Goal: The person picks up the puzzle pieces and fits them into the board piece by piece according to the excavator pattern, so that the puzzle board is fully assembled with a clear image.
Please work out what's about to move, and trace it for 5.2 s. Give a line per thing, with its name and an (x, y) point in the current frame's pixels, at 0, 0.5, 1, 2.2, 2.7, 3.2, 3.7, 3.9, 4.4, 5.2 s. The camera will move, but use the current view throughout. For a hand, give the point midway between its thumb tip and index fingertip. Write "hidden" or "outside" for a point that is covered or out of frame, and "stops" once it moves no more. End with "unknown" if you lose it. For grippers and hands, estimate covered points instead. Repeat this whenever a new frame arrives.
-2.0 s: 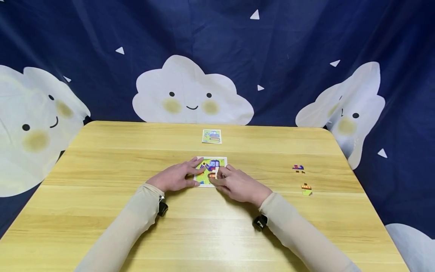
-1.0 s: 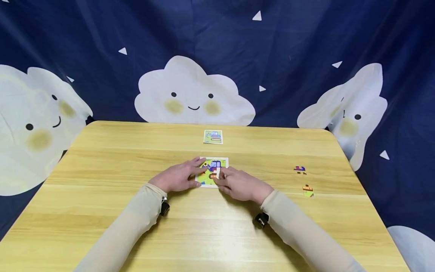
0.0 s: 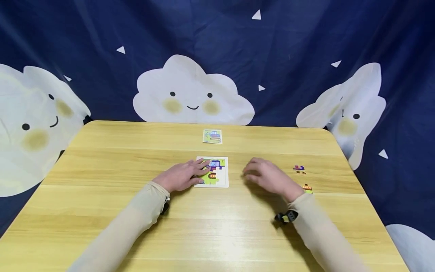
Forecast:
purple and blue puzzle piece: (299, 168) (300, 169) (301, 168) (254, 164) (235, 166) (226, 169) (221, 169) stops
right hand: (244, 175) (301, 167) (302, 171) (258, 163) (237, 164) (229, 168) (222, 169) stops

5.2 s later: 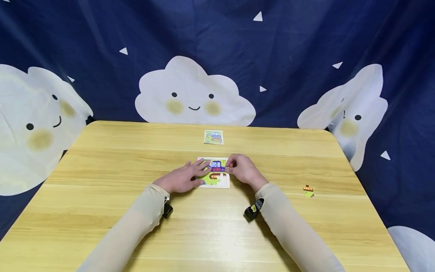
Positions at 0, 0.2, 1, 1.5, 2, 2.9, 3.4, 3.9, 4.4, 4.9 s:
right hand: (225, 169) (225, 169) (225, 168) (220, 177) (218, 180) (222, 182) (222, 184) (223, 185) (269, 181) (308, 193)

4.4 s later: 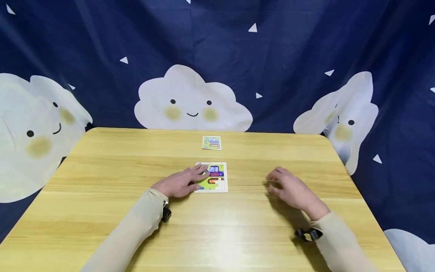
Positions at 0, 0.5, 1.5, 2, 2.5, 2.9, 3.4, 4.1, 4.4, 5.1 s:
orange and green puzzle piece: (305, 194) (305, 194) (298, 193) (275, 188) (254, 184) (246, 181) (230, 180) (221, 182) stops
right hand: (267, 185) (304, 196) (299, 192) (279, 188) (255, 182) (247, 180) (231, 179) (222, 181) stops

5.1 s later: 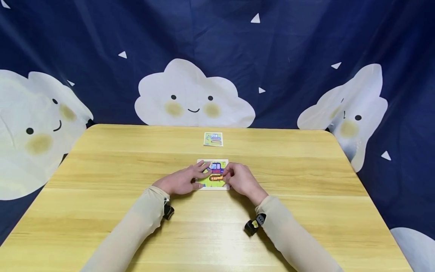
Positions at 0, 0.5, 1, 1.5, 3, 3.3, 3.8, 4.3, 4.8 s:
right hand: (223, 178) (222, 178) (222, 180) (224, 180) (225, 189) (225, 187) (225, 186) (225, 189) (224, 191)

